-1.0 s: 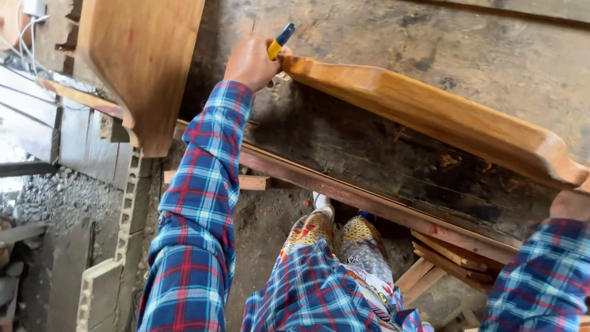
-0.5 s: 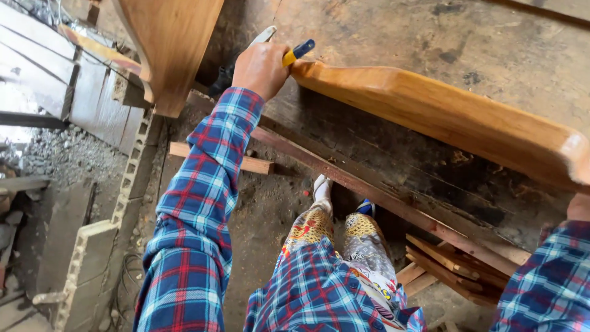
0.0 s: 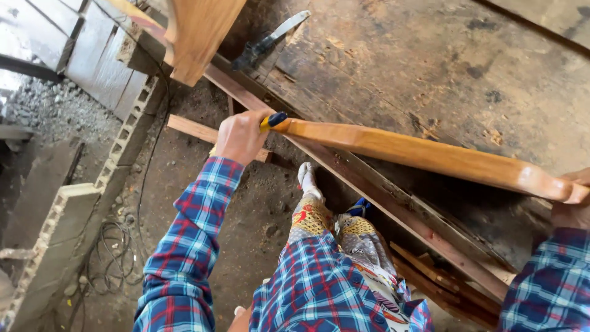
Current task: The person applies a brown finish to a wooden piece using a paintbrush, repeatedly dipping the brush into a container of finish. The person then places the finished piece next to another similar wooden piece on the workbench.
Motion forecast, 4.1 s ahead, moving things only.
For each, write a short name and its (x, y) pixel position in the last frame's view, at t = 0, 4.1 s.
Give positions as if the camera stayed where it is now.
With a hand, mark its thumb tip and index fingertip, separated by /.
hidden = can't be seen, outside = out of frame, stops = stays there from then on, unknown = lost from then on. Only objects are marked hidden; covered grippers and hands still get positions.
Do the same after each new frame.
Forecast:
glossy varnished wooden panel: (429, 159) outside
paintbrush with yellow and blue handle: (256, 127) (200, 106)
left hand: (264, 126)/(275, 117) (207, 100)/(203, 80)
right hand: (564, 194)/(556, 192) outside

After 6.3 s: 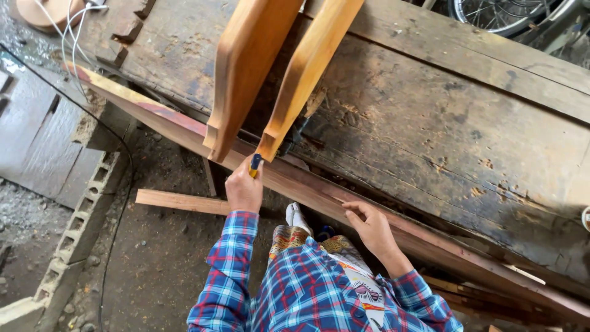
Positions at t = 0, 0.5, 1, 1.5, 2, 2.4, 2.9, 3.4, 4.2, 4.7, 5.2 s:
glossy varnished wooden panel: (312, 60) (304, 71) (315, 58) stops
pale unvarnished wooden panel: (251, 60) (251, 60) (251, 60) (251, 60) (250, 53) (236, 59) (180, 109) (109, 145) (381, 190) (454, 245) (481, 235)
paintbrush with yellow and blue handle: (254, 170) (252, 169) (207, 186) (182, 143) (199, 63) (183, 45) (91, 98) outside (270, 223) (476, 266) (530, 234)
left hand: (263, 163)/(256, 156) (262, 165)/(249, 152) (211, 179)/(215, 169) (217, 131)/(192, 110) (242, 47)/(224, 49) (214, 39)/(198, 52) (135, 93)/(108, 99) outside (310, 244)/(318, 204) (496, 307)/(502, 273) (546, 276)/(548, 243)
right hand: (347, 212)/(343, 204) (378, 237)/(375, 229) (368, 229)/(364, 224) (326, 217)/(325, 210) (320, 223)/(318, 217) (291, 217)/(290, 210) (200, 151)/(202, 151) (122, 175)/(133, 155) (359, 221)/(350, 197) (425, 254)/(408, 236) (463, 243)/(440, 227)

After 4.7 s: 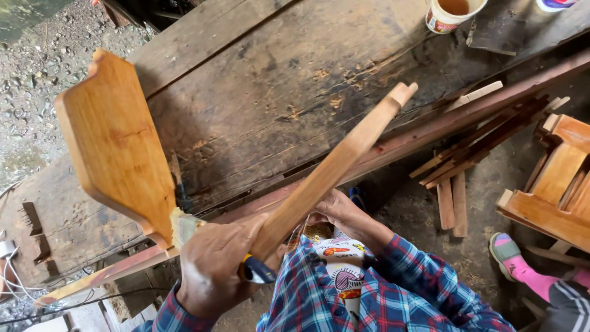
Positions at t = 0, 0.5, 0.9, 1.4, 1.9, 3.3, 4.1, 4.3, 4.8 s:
pale unvarnished wooden panel: (327, 175) (349, 140) (352, 121) (351, 110) (357, 104) (335, 117) (332, 117) (329, 121) (320, 124)
paintbrush with yellow and blue handle: (221, 251) (255, 177) (255, 147) (237, 130) (231, 131) (160, 246) (141, 321) (149, 309) (164, 278)
left hand: (283, 252)/(266, 223) (320, 178)/(306, 149) (308, 150)/(308, 122) (283, 143)/(288, 108) (292, 133)/(281, 111) (174, 217)/(171, 209) (113, 318)/(139, 294) (111, 309)/(144, 285) (96, 292)/(144, 280)
right hand: (312, 205)/(303, 196) (338, 162)/(327, 159) (343, 148)/(335, 146) (341, 129)/(334, 143) (307, 114)/(304, 91) (248, 155)/(257, 151) (240, 178)/(218, 168) (241, 174)/(224, 162) (340, 132)/(328, 83)

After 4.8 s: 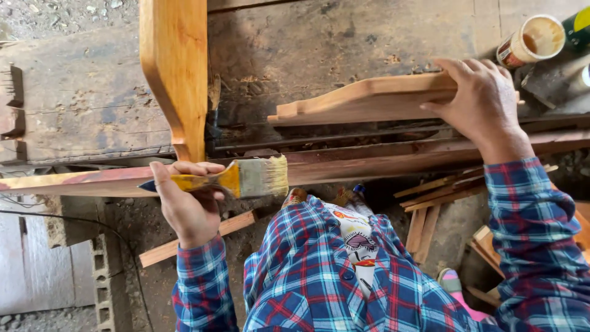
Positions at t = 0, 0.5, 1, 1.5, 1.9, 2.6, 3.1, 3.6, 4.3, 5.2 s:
pale unvarnished wooden panel: (392, 100) (382, 103) (369, 94) (355, 79) (354, 81) (352, 87) (337, 111) (333, 116) (368, 86) (371, 78)
paintbrush with yellow and blue handle: (221, 180) (308, 195) (305, 207) (275, 204) (279, 192) (350, 100) (345, 120) (345, 126) (360, 86) (349, 79)
left hand: (153, 166)/(200, 175) (278, 178)/(286, 191) (277, 186)/(285, 197) (247, 183)/(253, 197) (254, 166)/(261, 178) (360, 67)/(353, 58) (358, 101)/(349, 93) (353, 108)/(348, 102) (370, 51)/(363, 51) (372, 45)/(367, 37)
right hand: (422, 108)/(436, 59) (428, 106)/(436, 78) (406, 99)/(416, 68) (387, 71)/(406, 48) (453, 53)/(461, 78) (396, 44)/(370, 63) (377, 89)/(360, 87) (327, 88)/(307, 84) (505, 85)/(482, 94) (393, 104)/(389, 102)

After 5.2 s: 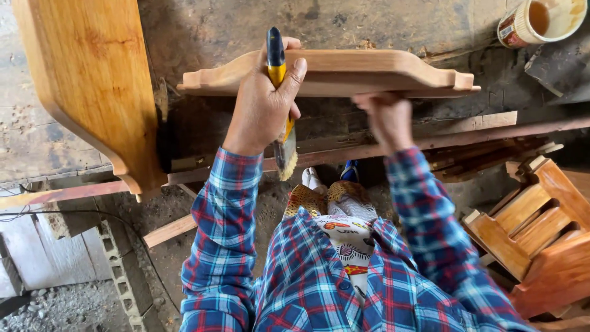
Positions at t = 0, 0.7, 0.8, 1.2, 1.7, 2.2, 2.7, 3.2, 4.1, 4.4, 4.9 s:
paintbrush with yellow and blue handle: (281, 106) (277, 125) (280, 125) (253, 178) (503, 196) (450, 174) (369, 183) (364, 198) outside (336, 289) (308, 266)
plastic cup of brown finish: (541, 20) (541, 20) (541, 20) (541, 20) (541, 20) (541, 20) (544, 15) (582, 13) (422, 195) (371, 215) (354, 223)
left hand: (303, 64)/(300, 48) (300, 83)/(292, 46) (303, 95)/(298, 61) (214, 142)/(233, 156) (520, 206)/(513, 195) (380, 193)/(417, 178) (331, 197)/(339, 188) (322, 207)/(334, 198) outside/(395, 328) (359, 289)/(349, 284) (322, 253)/(312, 259)
right hand: (361, 100)/(356, 98) (343, 123)/(341, 119) (376, 128)/(371, 138) (398, 131)/(397, 144) (355, 182)/(341, 169) (511, 137)/(497, 152) (537, 28)/outside (536, 31)/outside (402, 234)/(434, 148) (356, 236)/(377, 181) (337, 242)/(364, 191)

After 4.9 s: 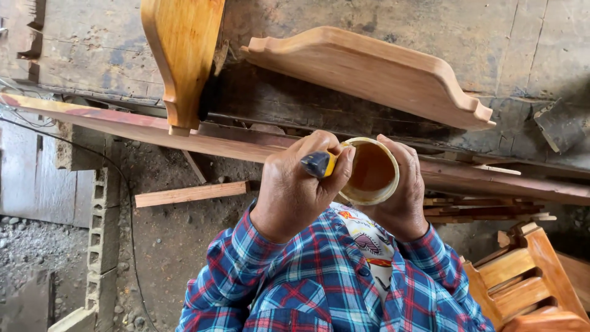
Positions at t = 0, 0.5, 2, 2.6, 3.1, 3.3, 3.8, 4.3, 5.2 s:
paintbrush with yellow and blue handle: (332, 161) (383, 159) (520, 181) (499, 170) (536, 165) (546, 163) (556, 186) (516, 174) (547, 174)
plastic cup of brown finish: (366, 172) (404, 176) (502, 173) (502, 170) (503, 170) (505, 177) (501, 172) (505, 171) (505, 169)
left hand: (348, 149)/(335, 159) (402, 149)/(386, 161) (543, 171)/(535, 176) (519, 158)/(509, 164) (555, 157)/(527, 157) (560, 172)/(528, 150) (552, 178)/(542, 166) (536, 168)/(524, 171) (558, 162)/(539, 155)
right hand: (344, 190)/(383, 144) (375, 192)/(423, 149) (465, 188)/(519, 150) (464, 186)/(518, 146) (458, 187)/(507, 146) (452, 193)/(504, 148) (461, 193)/(510, 154) (460, 192)/(511, 151) (458, 189)/(511, 148)

